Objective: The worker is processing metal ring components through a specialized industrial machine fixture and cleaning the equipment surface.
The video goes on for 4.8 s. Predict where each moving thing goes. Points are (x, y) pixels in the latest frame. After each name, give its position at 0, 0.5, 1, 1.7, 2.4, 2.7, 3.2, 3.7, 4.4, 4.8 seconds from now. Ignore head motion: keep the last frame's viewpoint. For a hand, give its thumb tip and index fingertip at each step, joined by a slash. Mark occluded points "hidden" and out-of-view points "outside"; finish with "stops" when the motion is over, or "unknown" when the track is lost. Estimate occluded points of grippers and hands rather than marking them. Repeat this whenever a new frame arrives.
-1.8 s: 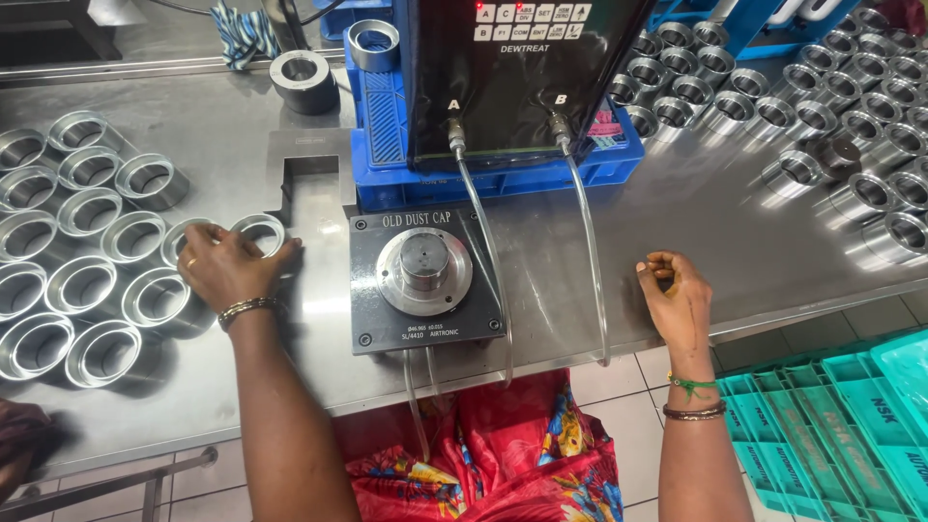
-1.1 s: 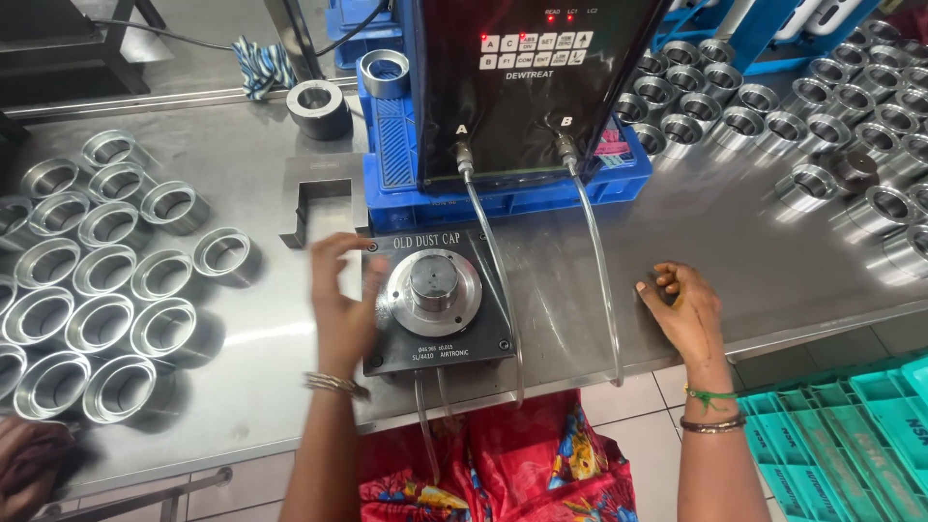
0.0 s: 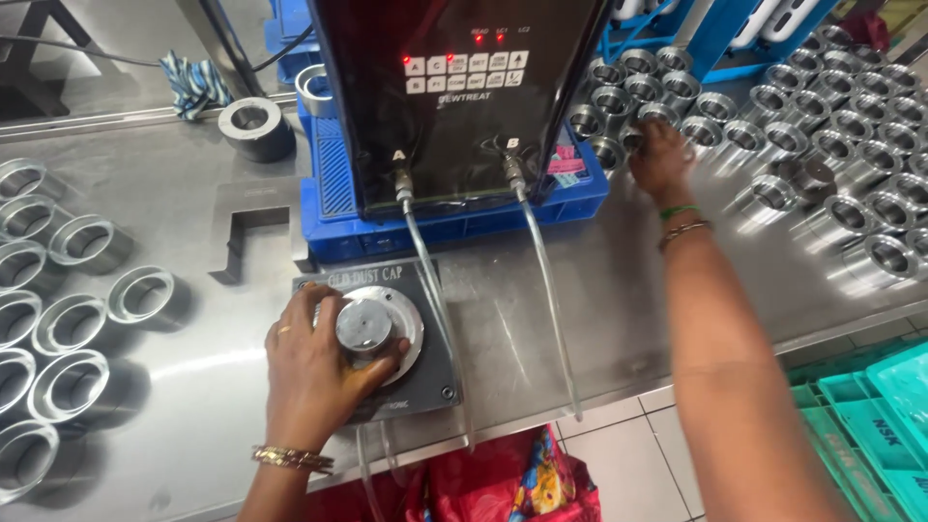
steel ring: (770, 196) (770, 196) (770, 196) (770, 196) (770, 196) (770, 196) (736, 257) (661, 325) (658, 316) (472, 309)
steel ring: (784, 141) (784, 141) (784, 141) (784, 141) (784, 141) (755, 133) (711, 198) (653, 273) (615, 295) (615, 295)
steel ring: hidden hidden (668, 158) (643, 300) (605, 322) stops
steel ring: (741, 139) (741, 139) (741, 139) (741, 139) hidden hidden hidden (608, 279) (591, 288) (591, 288)
steel ring: (700, 135) (700, 135) (700, 135) (700, 135) (704, 134) (710, 128) (657, 183) (592, 239) (574, 242) (574, 242)
steel ring: hidden hidden (619, 143) (567, 257) (531, 271) stops
steel ring: hidden hidden (609, 170) (533, 295) (493, 310) stops
steel ring: hidden hidden (626, 213) (550, 347) (505, 369) stops
right hand: (630, 159)/(637, 123) (577, 122)/(602, 103) (613, 184)/(619, 152) (535, 305)/(556, 270) (710, 122)/(732, 111) (693, 120)/(715, 111) (652, 213)/(664, 191) (562, 276)/(587, 247) (627, 344)/(655, 291) (428, 365)/(464, 263)

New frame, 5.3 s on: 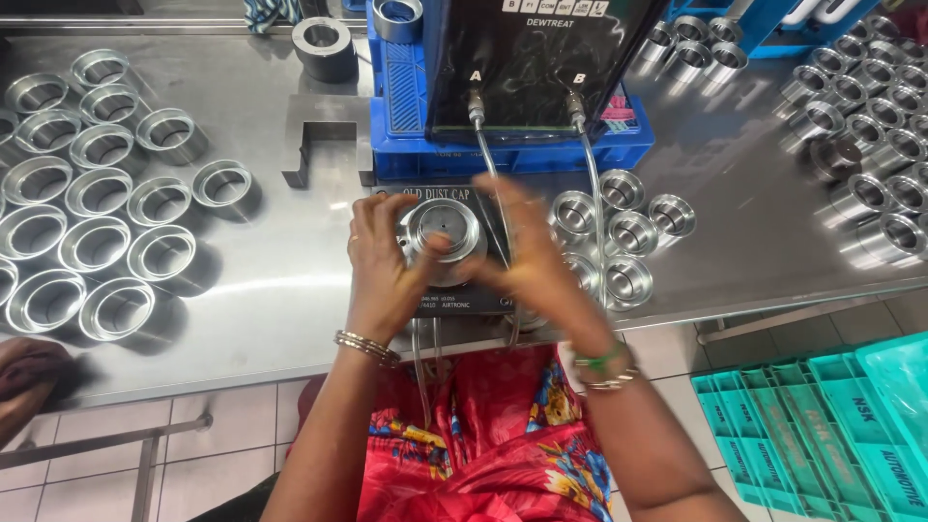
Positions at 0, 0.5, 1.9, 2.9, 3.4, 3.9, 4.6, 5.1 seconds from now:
steel ring: (442, 232) (454, 222) (319, 200) (319, 167) (300, 210) (187, 228) (177, 228) (177, 228)
steel ring: (670, 219) (675, 219) (686, 238) (448, 222) stops
steel ring: (625, 283) (625, 283) (625, 283) (625, 283) (635, 289) (679, 276) stops
left hand: (427, 221)/(408, 196) (490, 242)/(442, 187) (353, 221)/(315, 216) (343, 197)/(308, 169) (345, 218)/(312, 210) (239, 226)/(217, 193) (369, 182)/(345, 159) (443, 272)/(408, 182)
right hand: (453, 270)/(482, 179) (661, 252)/(667, 229) (649, 233)/(710, 210) (644, 289)/(663, 255) (597, 312)/(639, 270) (641, 286)/(702, 259) (646, 277)/(704, 256) (645, 277)/(702, 257)

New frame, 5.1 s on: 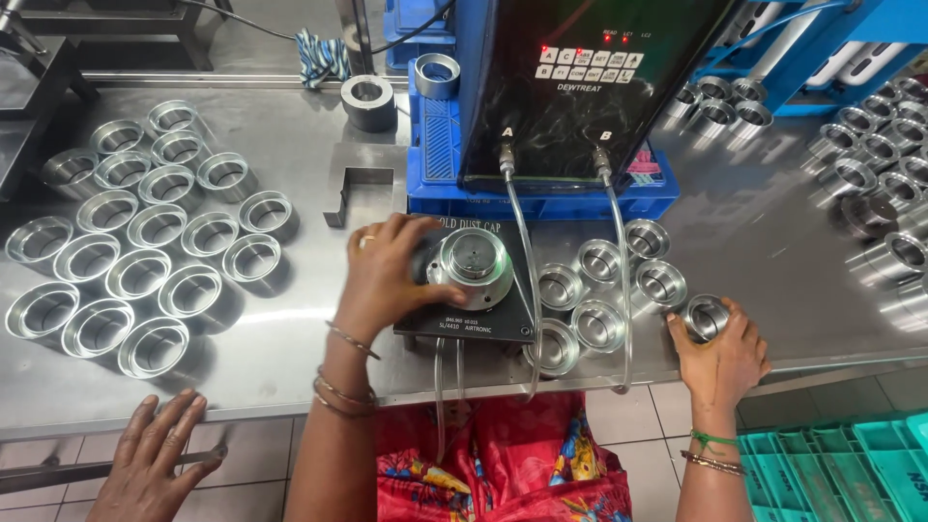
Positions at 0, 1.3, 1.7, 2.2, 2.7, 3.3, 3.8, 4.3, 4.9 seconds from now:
steel ring: (473, 260) (371, 227) (363, 214) (363, 204) (362, 198) (299, 247) (267, 252) stops
steel ring: (705, 318) (698, 306) (485, 254) (470, 259) (470, 259) (470, 259) (477, 257) (475, 260) (367, 226)
steel ring: (658, 284) (658, 284) (658, 284) (658, 284) (656, 285) (655, 294) (659, 295) (659, 296) (681, 295)
left hand: (467, 307)/(438, 223) (399, 254)/(384, 239) (384, 244)/(376, 226) (379, 236)/(369, 216) (382, 228)/(367, 216) (335, 241)/(303, 247) (517, 306)/(476, 232) (502, 301)/(481, 229) (396, 242)/(364, 234)
right hand: (667, 320)/(725, 302) (658, 305)/(716, 283) (446, 283)/(481, 213) (549, 242)/(590, 199) (631, 310)/(656, 300) (627, 310)/(672, 282) (630, 311)/(680, 278) (628, 311)/(680, 278) (646, 296)/(689, 284)

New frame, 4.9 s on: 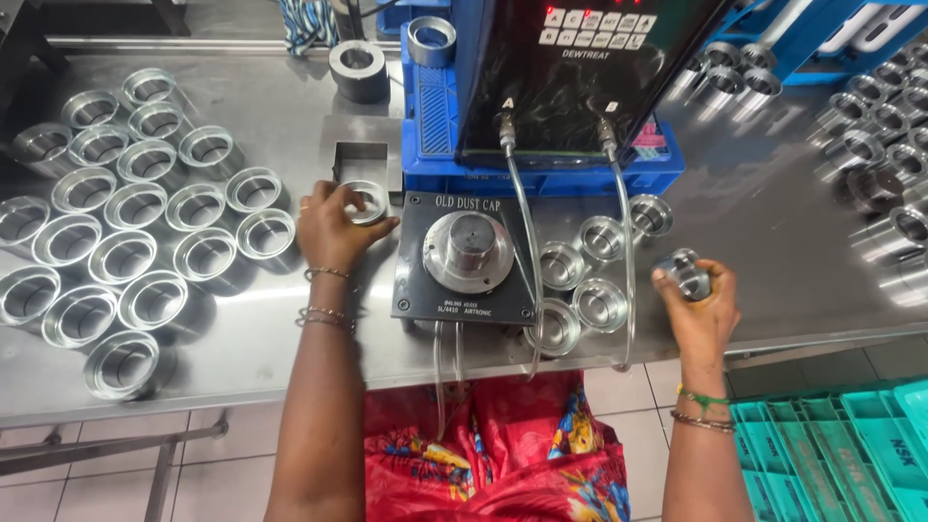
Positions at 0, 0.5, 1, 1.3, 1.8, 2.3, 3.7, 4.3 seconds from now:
steel ring: (361, 203) (357, 193) (359, 181) (339, 211) (294, 208) (246, 195) stops
steel ring: (684, 276) (503, 233) (469, 239) (469, 239) (469, 239) (469, 239) (478, 242) (342, 205)
steel ring: (648, 216) (648, 216) (645, 218) (644, 218) (678, 254) (679, 254) (677, 268) (682, 257)
left hand: (392, 220)/(358, 211) (385, 223)/(364, 200) (382, 210)/(356, 192) (376, 219)/(341, 216) (327, 214)/(297, 217) (351, 195)/(323, 171) (502, 289)/(480, 205) (373, 214)/(336, 210)
right hand: (650, 277)/(695, 265) (470, 259)/(511, 199) (579, 207)/(603, 185) (619, 265)/(641, 233) (649, 275)/(681, 271) (650, 274)/(680, 268) (642, 275)/(697, 251) (657, 254)/(698, 237)

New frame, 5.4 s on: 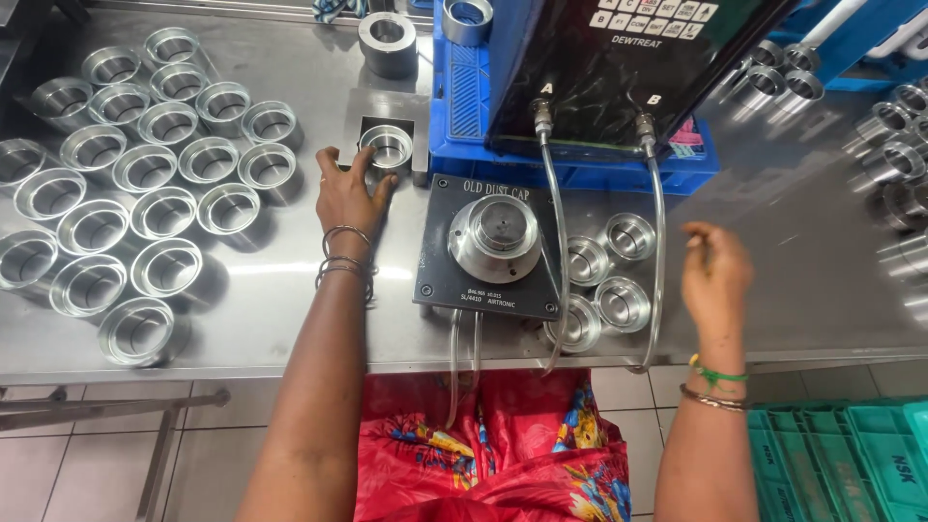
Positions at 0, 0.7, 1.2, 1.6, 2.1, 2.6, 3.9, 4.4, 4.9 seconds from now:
steel ring: (384, 148) (293, 202) (287, 215) stops
steel ring: (500, 228) (500, 228) (504, 232) (504, 231) (368, 161) (383, 170) (308, 268) (225, 276) (225, 276)
steel ring: (628, 238) (679, 263) (684, 269) (685, 271) (680, 276) (715, 257) (498, 237) stops
steel ring: (621, 303) (621, 303) (621, 303) (621, 303) (621, 303) (621, 303) (621, 303) (628, 299) (652, 281)
left hand: (394, 180)/(370, 152) (323, 201)/(288, 188) (539, 284)/(509, 197) (535, 278)/(517, 197) (409, 180)/(365, 167) (400, 205)/(384, 179) (340, 282)/(300, 273) (466, 292)/(419, 232) (488, 280)/(454, 196)
right hand: (692, 239)/(688, 226) (657, 287)/(689, 278) (657, 291)/(699, 269) (652, 292)/(706, 256) (644, 293)/(704, 251) (685, 260)/(739, 234) (675, 331)/(693, 300) (610, 337)/(641, 287) (618, 313)/(672, 260)

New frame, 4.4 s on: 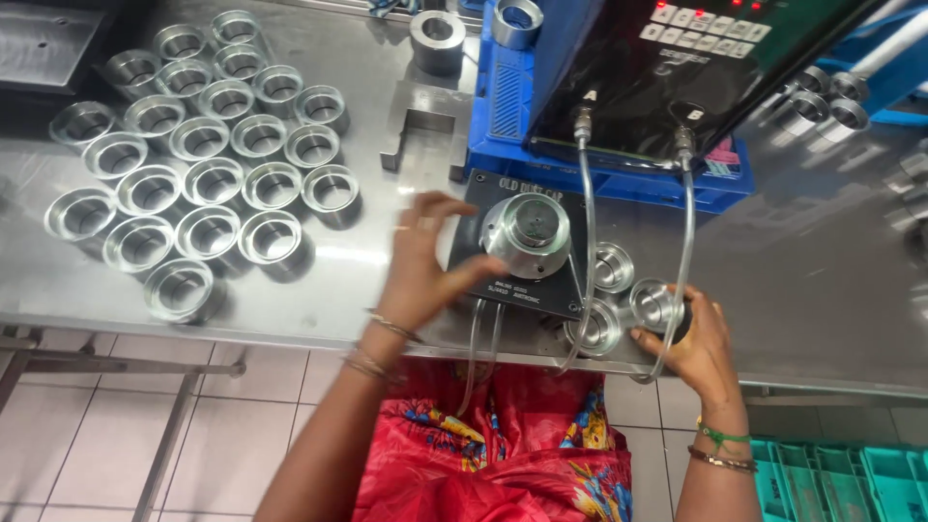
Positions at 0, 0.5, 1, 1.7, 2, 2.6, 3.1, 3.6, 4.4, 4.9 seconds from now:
steel ring: (273, 187) (273, 187) (273, 187) (273, 187) (273, 187) (273, 187) (273, 187) (273, 187) (236, 139) (225, 121)
steel ring: (332, 191) (332, 191) (332, 191) (332, 191) (332, 191) (332, 191) (332, 191) (332, 191) (299, 139) (282, 109)
steel ring: (271, 239) (271, 239) (271, 239) (271, 239) (271, 239) (271, 239) (271, 239) (263, 223) (230, 181) (221, 167)
steel ring: (534, 228) (538, 227) (552, 200) (427, 172) (426, 159) (428, 144) (365, 241) (333, 234) (299, 185) hidden
steel ring: (654, 304) (680, 290) (678, 288) (692, 292) (732, 270) (536, 220) stops
left hand: (506, 272)/(467, 210) (526, 264)/(503, 181) (591, 242)/(560, 172) (448, 202)/(426, 172) (438, 190)/(419, 152) (429, 175)/(421, 150) (404, 264)/(371, 238) (362, 248)/(347, 201) (334, 197)/(314, 153) (324, 144)/(308, 109)
right hand: (632, 338)/(669, 294) (643, 317)/(703, 270) (640, 308)/(694, 269) (653, 298)/(705, 268) (713, 265)/(767, 252) (506, 243)/(554, 190) (710, 270)/(740, 257) (649, 306)/(674, 283) stops

